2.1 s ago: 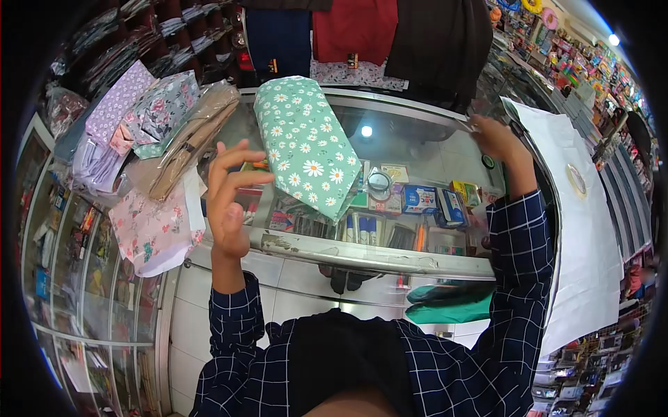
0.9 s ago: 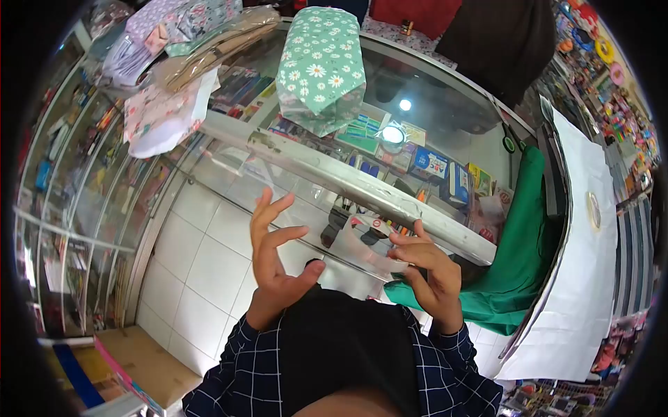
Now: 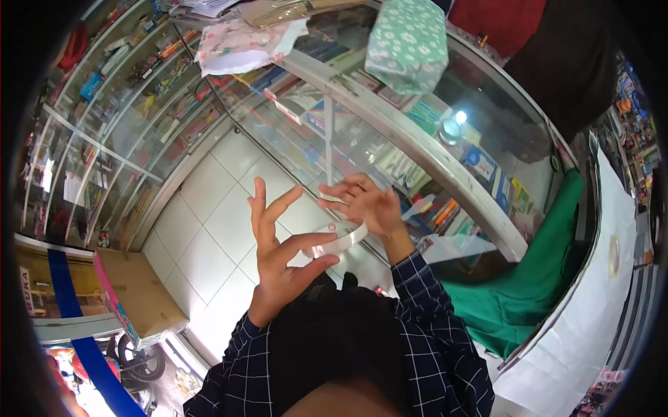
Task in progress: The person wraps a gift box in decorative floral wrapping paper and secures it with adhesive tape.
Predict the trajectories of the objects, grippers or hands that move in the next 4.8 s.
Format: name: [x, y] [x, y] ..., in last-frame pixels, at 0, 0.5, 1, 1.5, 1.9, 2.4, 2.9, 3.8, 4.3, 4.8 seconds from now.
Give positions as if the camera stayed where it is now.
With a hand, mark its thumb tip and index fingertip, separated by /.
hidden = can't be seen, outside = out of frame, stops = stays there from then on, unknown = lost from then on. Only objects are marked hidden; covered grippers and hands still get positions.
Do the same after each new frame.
roll of clear tape: [334, 239] [287, 205] [262, 189] [281, 151] [275, 143] [283, 145] [295, 159] [485, 136] stops
left hand: [336, 258]/[329, 239] [306, 230]/[293, 207] [280, 220]/[270, 199] [272, 194]/[261, 158] [269, 182]/[258, 161] [268, 166]/[261, 162] [254, 146]/[244, 149] [351, 183]/[358, 148] [343, 185]/[343, 142] [340, 182]/[346, 146]
right hand: [393, 192]/[344, 175] [321, 220]/[313, 202] [291, 219]/[290, 194] [273, 198]/[279, 182] [268, 187]/[269, 174] [274, 186]/[276, 173] [283, 194]/[296, 180] [543, 145]/[547, 139] [559, 160]/[555, 155] [559, 172]/[566, 168]

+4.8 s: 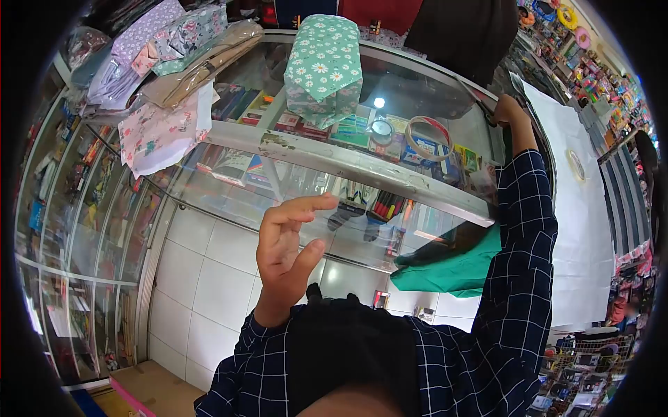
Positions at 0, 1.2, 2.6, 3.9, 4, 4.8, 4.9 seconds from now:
black and green scissors: [488, 111] [367, 223] [352, 210] [366, 217] [379, 224] [462, 132] [462, 132]
left hand: [319, 246]/[311, 214] [276, 221]/[266, 184] [255, 225]/[243, 194] [234, 218]/[224, 185] [231, 219]/[220, 185] [282, 165]/[276, 123] [287, 175]/[273, 130]
right hand: [494, 122]/[499, 115] [384, 257]/[345, 249] [365, 239]/[339, 237] [423, 205]/[358, 260] [442, 221]/[365, 270] [371, 172]/[363, 129] [318, 215]/[309, 158]

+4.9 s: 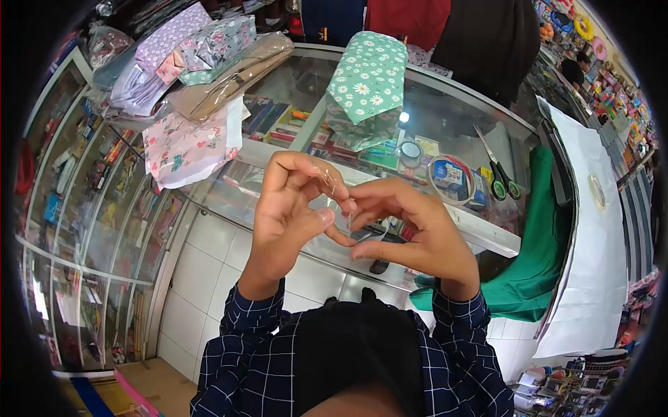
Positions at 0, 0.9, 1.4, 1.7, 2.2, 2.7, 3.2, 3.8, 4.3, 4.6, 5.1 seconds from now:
gift box in green daisy paper: [367, 83] [367, 83] [377, 75] [368, 71] [363, 61] [362, 64] [365, 68] [368, 67] [362, 65] [353, 53] [351, 57]
left hand: [329, 214]/[316, 167] [367, 138]/[372, 108] [366, 116]/[394, 89] [365, 108]/[387, 82] [354, 106]/[379, 82] [364, 108]/[385, 84] [346, 102]/[387, 85] [365, 109]/[384, 81] [360, 104]/[375, 72] [344, 90]/[339, 47] [357, 89]/[345, 51]
right hand: [357, 253]/[351, 197] [400, 208]/[397, 194] [441, 147]/[479, 78] [396, 131]/[411, 49] [370, 111]/[353, 80] [370, 101]/[392, 47] [373, 133]/[387, 60] [379, 112]/[397, 52] [371, 103]/[424, 50] [353, 82]/[411, 19] [367, 83]/[364, 48]

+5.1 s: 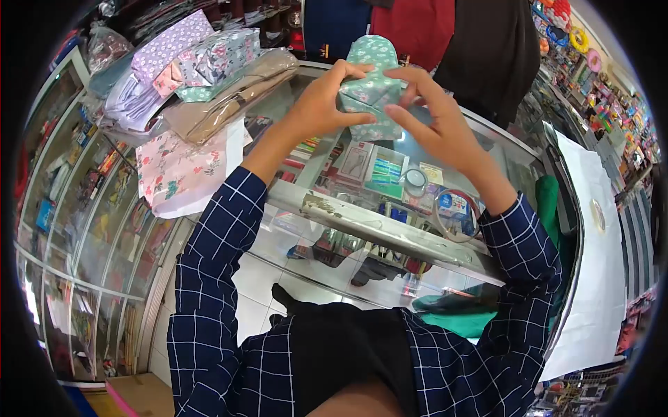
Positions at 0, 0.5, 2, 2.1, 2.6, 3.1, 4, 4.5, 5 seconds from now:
gift box in green daisy paper: [372, 83] [392, 77] [395, 79] [396, 79] [394, 80] [396, 80] [397, 82] [399, 88] [402, 90]
left hand: [375, 120]/[363, 76] [388, 126]/[394, 105] [378, 134]/[388, 130] [378, 135]/[384, 131] [381, 132]/[375, 130] [381, 134]/[376, 129] [388, 131]/[380, 124] [390, 123]/[380, 126] [392, 126]/[381, 130]
right hand: [391, 116]/[389, 76] [401, 144]/[394, 137] [397, 158]/[388, 152] [398, 157]/[388, 151] [417, 151]/[410, 150] [392, 139]/[419, 145] [403, 137]/[414, 147] [428, 126]/[420, 140] [443, 137]/[440, 131]

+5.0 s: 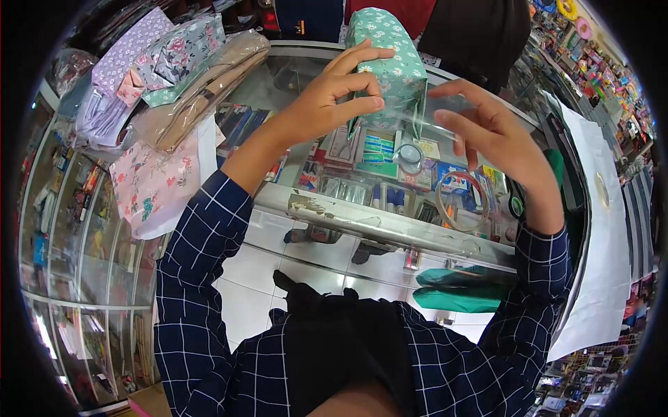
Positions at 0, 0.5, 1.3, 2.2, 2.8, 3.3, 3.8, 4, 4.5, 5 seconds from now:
gift box in green daisy paper: [385, 63] [387, 64] [389, 63] [399, 61] [398, 59] [390, 54] [391, 60] [392, 61] [396, 70] [396, 70]
left hand: [377, 105]/[364, 110] [348, 120]/[398, 92] [378, 112]/[400, 64] [388, 87]/[398, 64] [385, 89]/[398, 64] [372, 90]/[381, 82] [387, 97]/[395, 85] [389, 97]/[390, 89] [358, 118]/[353, 111] [331, 115]/[327, 113]
right hand: [439, 116]/[434, 108] [436, 107]/[429, 103] [402, 102]/[435, 37] [337, 135]/[334, 137] [369, 132]/[361, 118] [394, 90]/[395, 119] [431, 70]/[422, 107] [426, 72]/[418, 108] [426, 134]/[401, 129] [385, 197]/[382, 176]

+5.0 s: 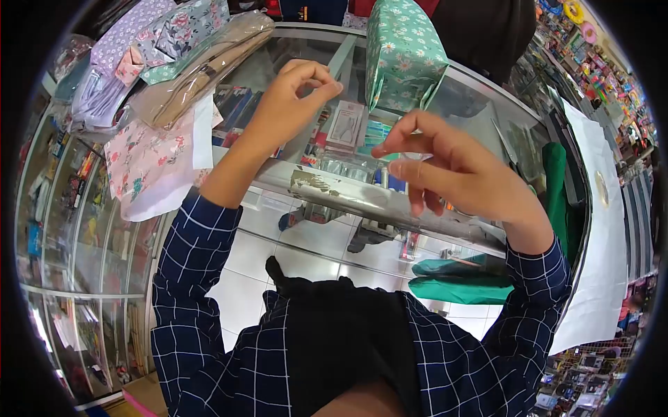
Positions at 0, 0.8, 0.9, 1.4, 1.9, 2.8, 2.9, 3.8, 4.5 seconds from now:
gift box in green daisy paper: [405, 52] [405, 52] [405, 52] [416, 54] [424, 51] [388, 54] [388, 54] [396, 60] [396, 55]
left hand: [338, 91]/[333, 89] [377, 90]/[366, 81] [381, 91]/[370, 83] [392, 82]/[375, 48] [408, 87]/[441, 75] [471, 92]/[459, 78] [455, 88]/[463, 79] [440, 82]/[458, 70] [433, 77]/[448, 67]
right hand: [397, 170]/[392, 151] [414, 180]/[401, 152] [421, 178]/[407, 151] [426, 183]/[414, 159] [468, 175]/[452, 148] [474, 150]/[475, 148] [475, 148]/[475, 144] [446, 100]/[452, 92] [444, 95]/[451, 87]

